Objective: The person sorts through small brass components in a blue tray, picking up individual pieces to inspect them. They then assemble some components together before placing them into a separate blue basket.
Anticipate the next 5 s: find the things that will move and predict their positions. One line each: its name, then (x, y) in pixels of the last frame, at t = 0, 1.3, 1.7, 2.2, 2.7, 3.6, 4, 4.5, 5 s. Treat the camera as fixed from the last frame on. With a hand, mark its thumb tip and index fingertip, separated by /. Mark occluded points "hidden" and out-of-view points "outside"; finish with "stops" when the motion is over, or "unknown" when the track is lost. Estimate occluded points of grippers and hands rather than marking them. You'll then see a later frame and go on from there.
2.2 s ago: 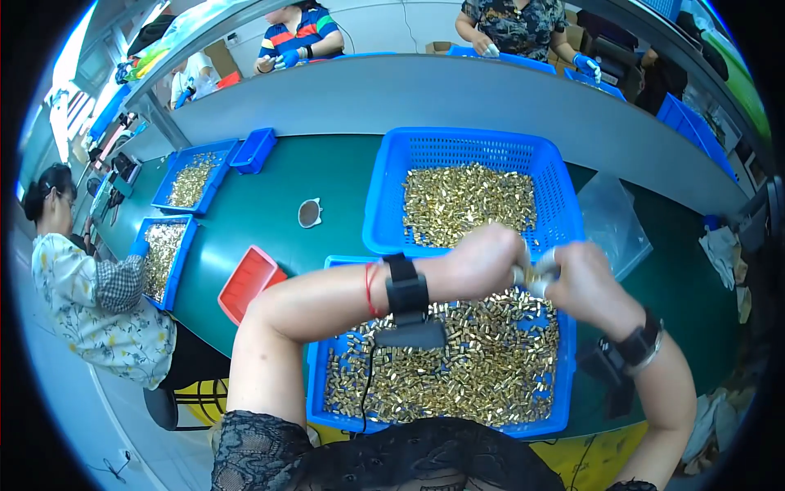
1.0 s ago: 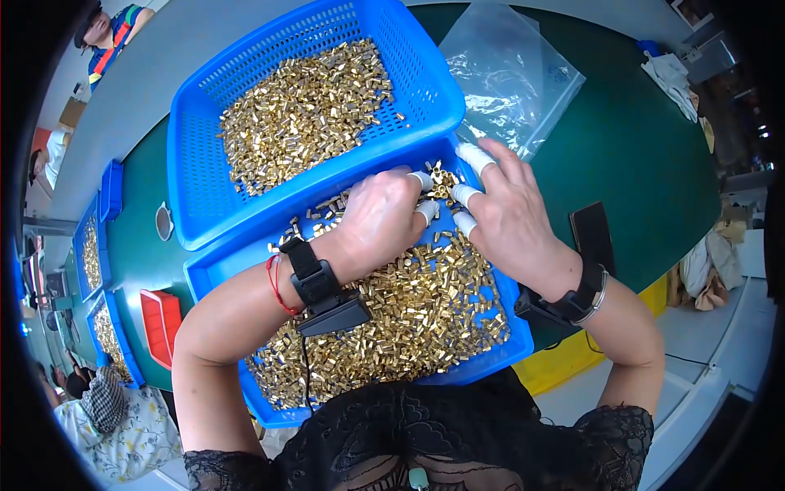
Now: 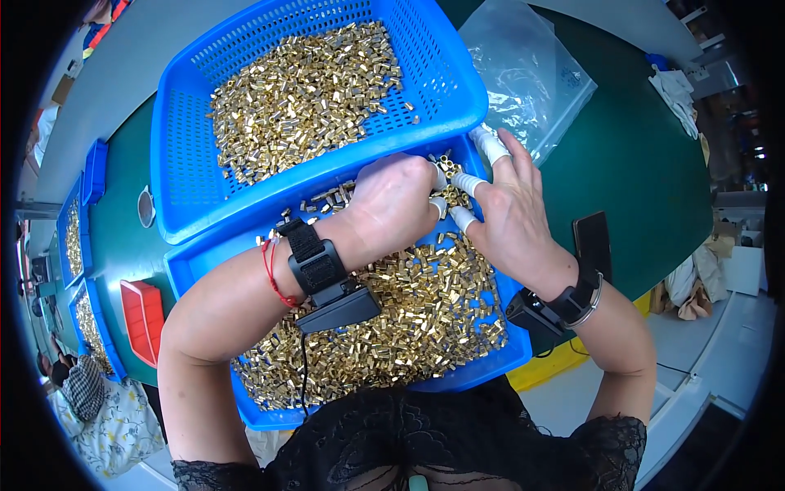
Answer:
small bunch of brass components: (450, 194) (444, 192) (424, 160) hidden hidden hidden hidden hidden hidden
handful of brass components: hidden hidden hidden hidden hidden (458, 181) (472, 196) (490, 216) hidden
left hand: (427, 206)/(432, 190) (424, 204)/(428, 195) (407, 169)/(411, 151) (383, 213)/(392, 199) (392, 215)/(397, 208) (374, 221)/(378, 214) (383, 200)/(386, 191) (358, 234)/(364, 227) (370, 230)/(374, 221)
right hand: (468, 211)/(469, 189) (466, 198)/(459, 180) (456, 161)/(445, 132) (459, 204)/(454, 188) (435, 211)/(438, 200) (429, 184)/(425, 189) (410, 183)/(412, 176) (453, 225)/(448, 224) (440, 249)/(441, 238)

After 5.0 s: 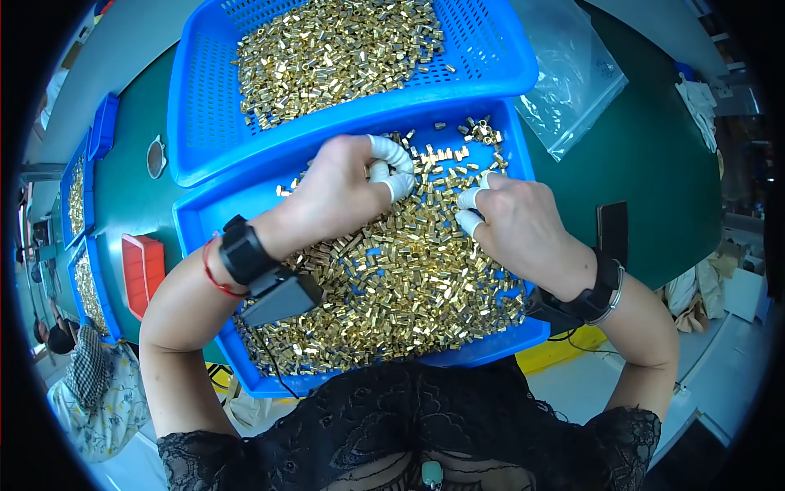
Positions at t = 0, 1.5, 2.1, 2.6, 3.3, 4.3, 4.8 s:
handful of brass components: hidden hidden (510, 229) (510, 220) (509, 205) hidden hidden
left hand: (400, 188)/(405, 180) (410, 242)/(411, 231) (372, 211)/(383, 210) (416, 237)/(419, 242) (408, 249)/(408, 251) (464, 206)/(482, 203) (454, 204)/(477, 196)
right hand: (468, 216)/(471, 205) (485, 259)/(488, 253) (474, 237)/(470, 239) (457, 232)/(471, 231) (497, 165)/(488, 190) (531, 239)/(533, 210) (518, 241)/(528, 203)

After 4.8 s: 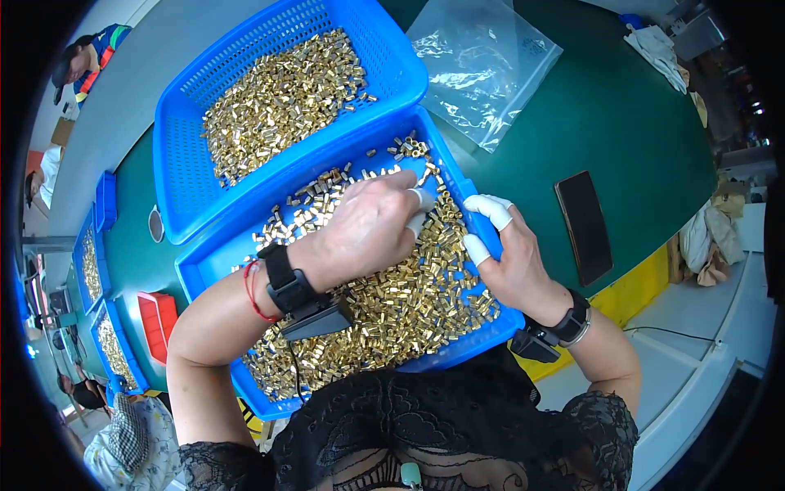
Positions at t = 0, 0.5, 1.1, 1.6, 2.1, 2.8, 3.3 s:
left hand: (403, 219)/(424, 207) (405, 214)/(426, 203) (402, 228)/(411, 216) (418, 218)/(420, 224) (437, 224)/(431, 204) (441, 224)/(433, 204) (437, 230)/(433, 214)
right hand: (473, 239)/(471, 201) (476, 242)/(472, 203) (473, 234)/(458, 198) (484, 234)/(470, 212) (485, 247)/(478, 224) (484, 246)/(478, 227) (469, 224)/(467, 205)

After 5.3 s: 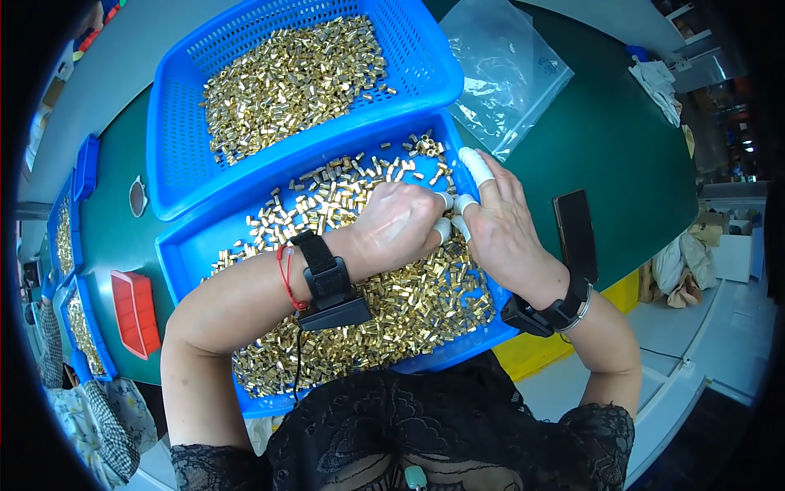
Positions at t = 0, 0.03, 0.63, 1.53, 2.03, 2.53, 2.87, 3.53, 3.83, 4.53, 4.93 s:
left hand: (440, 226)/(437, 215) (440, 226)/(437, 215) (432, 215)/(447, 236) (404, 178)/(404, 172) (419, 161)/(425, 148) (417, 166)/(428, 151) (418, 169)/(428, 154) (418, 172)/(429, 156) (420, 173)/(428, 158) (419, 203)/(419, 199) (413, 202)/(412, 199)
right hand: (478, 220)/(469, 202) (478, 219)/(469, 203) (447, 253)/(440, 230) (446, 154)/(441, 138) (458, 160)/(448, 140) (454, 153)/(454, 147) (461, 162)/(451, 143) (460, 167)/(453, 145) (456, 162)/(454, 152) (470, 194)/(457, 176) (480, 193)/(473, 169)

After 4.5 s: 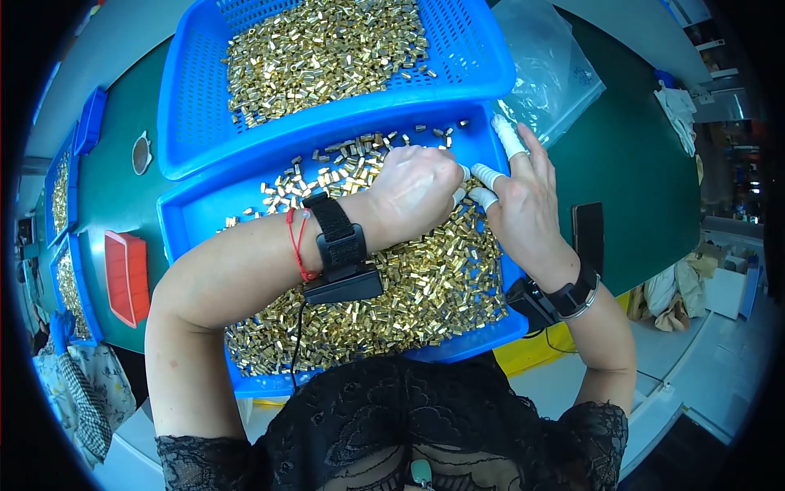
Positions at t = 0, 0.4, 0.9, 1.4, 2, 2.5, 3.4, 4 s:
small bunch of brass components: hidden hidden (452, 242) (458, 260) (465, 274) (467, 282) (467, 285) hidden
left hand: (443, 192)/(443, 188) (437, 190)/(437, 187) (441, 245)/(446, 245) (456, 273)/(455, 278) (445, 276)/(455, 259) (441, 294)/(459, 271) (432, 298)/(458, 278) (433, 235)/(443, 248)
right hand: (494, 190)/(484, 170) (508, 191)/(506, 166) (472, 254)/(470, 228) (471, 276)/(476, 256) (477, 286)/(486, 271) (468, 290)/(476, 267) (463, 294)/(467, 269) (472, 274)/(476, 241)

